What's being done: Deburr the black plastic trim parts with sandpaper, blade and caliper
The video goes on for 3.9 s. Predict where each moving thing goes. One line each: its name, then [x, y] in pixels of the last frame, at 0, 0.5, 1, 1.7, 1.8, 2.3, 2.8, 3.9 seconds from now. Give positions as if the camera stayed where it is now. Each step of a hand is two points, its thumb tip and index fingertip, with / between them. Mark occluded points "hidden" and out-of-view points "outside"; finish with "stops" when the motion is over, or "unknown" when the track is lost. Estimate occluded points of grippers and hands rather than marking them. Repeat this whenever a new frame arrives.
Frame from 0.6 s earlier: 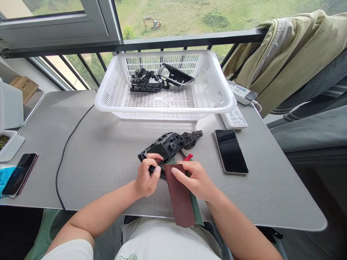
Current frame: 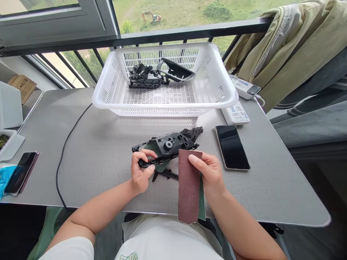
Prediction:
left hand: [153, 165]/[147, 162] [152, 166]/[146, 162] [149, 172]/[148, 162] [146, 176]/[148, 163] [145, 176]/[149, 163] [147, 168]/[147, 160] [148, 171]/[148, 159] [149, 168]/[145, 163]
right hand: [188, 155]/[188, 166] [185, 158]/[186, 169] [186, 159]/[187, 171] [187, 160]/[187, 173] [187, 160]/[189, 174] [186, 163]/[191, 179] stops

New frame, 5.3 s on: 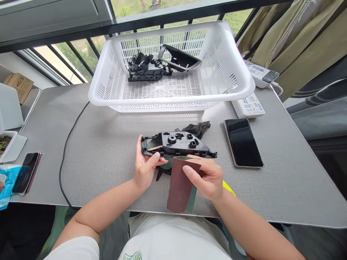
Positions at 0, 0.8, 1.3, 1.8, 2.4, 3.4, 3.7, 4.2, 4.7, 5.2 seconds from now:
black plastic trim panel with rectangular opening: [176, 145] [168, 144] [162, 149] [161, 149] [164, 147] [150, 151] [147, 151] [142, 159] [144, 161] [145, 152]
folded maroon and green sandpaper: [183, 186] [181, 188] [180, 190] [182, 194] [196, 186] [194, 191] [190, 195] [182, 191] [180, 192] [190, 191]
left hand: [160, 153]/[140, 135] [164, 158]/[168, 151] [166, 164]/[176, 153] [164, 165]/[172, 156] [161, 160]/[162, 154] [167, 159]/[166, 160] [165, 161]/[168, 161] [163, 164]/[173, 160] [166, 165]/[175, 159] [159, 157]/[167, 156]
right hand: [185, 165]/[182, 175] [178, 164]/[182, 176] [175, 165]/[183, 178] [175, 168]/[185, 180] [196, 152]/[197, 164] [195, 156]/[193, 167] [192, 161]/[192, 171] [177, 166]/[182, 178] [175, 168]/[182, 179] [181, 161]/[190, 174]

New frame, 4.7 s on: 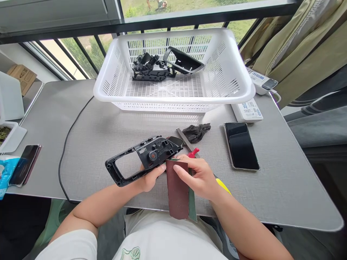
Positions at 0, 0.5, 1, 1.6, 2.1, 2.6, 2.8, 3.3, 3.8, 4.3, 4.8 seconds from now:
black plastic trim panel with rectangular opening: [145, 158] [147, 149] [145, 147] [144, 149] [159, 144] [158, 139] [158, 138] [134, 147] [130, 157] [131, 151] [151, 140]
folded maroon and green sandpaper: [179, 189] [189, 188] [185, 185] [188, 183] [202, 193] [193, 198] [199, 196] [202, 190] [197, 181] [196, 183] [209, 195]
left hand: [166, 163]/[175, 157] [160, 155]/[167, 155] [166, 155]/[170, 154] [166, 157]/[173, 161] [164, 149]/[159, 145] [177, 161]/[169, 150] [183, 158]/[173, 150] [169, 156]/[161, 146] [173, 159]/[171, 152] [169, 158]/[159, 144] [172, 159]/[165, 143]
right hand: [175, 165]/[182, 177] [182, 159]/[190, 172] [181, 158]/[191, 172] [183, 158]/[186, 170] [190, 154]/[187, 161] [185, 157]/[185, 168] [194, 156]/[190, 165] [197, 164]/[191, 168] [190, 163]/[182, 162] [191, 162]/[185, 165] [193, 156]/[196, 171]

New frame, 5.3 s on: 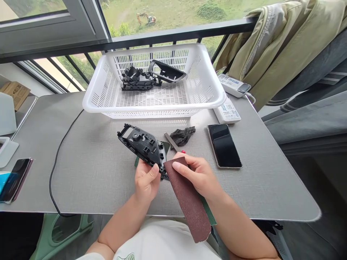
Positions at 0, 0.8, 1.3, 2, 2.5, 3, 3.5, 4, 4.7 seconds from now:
black plastic trim panel with rectangular opening: [141, 144] [144, 145] [163, 151] [176, 141] [169, 144] [164, 141] [161, 144] [166, 145] [169, 145]
folded maroon and green sandpaper: [189, 199] [191, 203] [204, 202] [184, 197] [182, 200] [182, 191] [191, 192] [193, 206] [195, 202]
left hand: [159, 163]/[154, 152] [158, 162]/[154, 152] [164, 170]/[166, 159] [159, 161]/[155, 159] [161, 161]/[148, 165] [157, 166]/[149, 167] [172, 184]/[156, 175] [172, 225]/[154, 178] [174, 223]/[154, 176]
right hand: [173, 161]/[177, 174] [173, 165]/[178, 177] [191, 160]/[190, 173] [182, 167]/[175, 171] [179, 172]/[172, 178] [179, 165]/[174, 172] [185, 164]/[183, 174] [182, 175]/[177, 182] [183, 171]/[178, 178]

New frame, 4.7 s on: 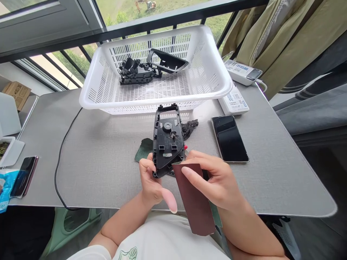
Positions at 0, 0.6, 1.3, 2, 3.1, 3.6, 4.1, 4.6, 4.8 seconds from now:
black plastic trim panel with rectangular opening: [168, 140] [173, 142] [170, 146] [163, 145] [159, 144] [163, 143] [165, 143] [173, 144] [173, 144]
folded maroon and green sandpaper: [195, 199] [201, 193] [193, 194] [185, 193] [186, 190] [185, 192] [189, 199] [185, 186] [184, 187]
left hand: [174, 219]/[154, 172] [164, 163]/[150, 163] [167, 163]/[146, 151] [153, 160]/[142, 157] [159, 160]/[142, 158] [158, 159]/[140, 154] [155, 155]/[138, 145] [157, 156]/[149, 144] [163, 158]/[150, 142]
right hand: [183, 166]/[178, 174] [192, 154]/[195, 170] [185, 156]/[186, 171] [175, 160]/[179, 172] [176, 155]/[187, 169] [174, 158]/[184, 170] [173, 159]/[181, 171] [186, 154]/[183, 162] [185, 155]/[181, 163]

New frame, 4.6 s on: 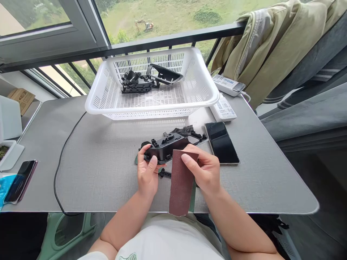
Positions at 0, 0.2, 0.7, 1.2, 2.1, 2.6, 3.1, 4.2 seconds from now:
black plastic trim panel with rectangular opening: [171, 146] [171, 146] [168, 148] [155, 151] [158, 152] [162, 144] [159, 148] [153, 154]
folded maroon and green sandpaper: [183, 183] [182, 184] [183, 189] [184, 199] [189, 194] [180, 188] [180, 191] [183, 197]
left hand: [157, 156]/[149, 146] [163, 159]/[150, 145] [161, 162]/[149, 149] [157, 168]/[148, 159] [154, 164]/[141, 154] [151, 156]/[140, 147] [161, 161]/[160, 159] [161, 167]/[158, 157]
right hand: [183, 154]/[181, 162] [182, 155]/[179, 162] [179, 159]/[176, 167] [171, 167]/[169, 175] [178, 157]/[180, 167] [178, 160]/[175, 165] [176, 162]/[172, 169] [171, 164]/[169, 173]

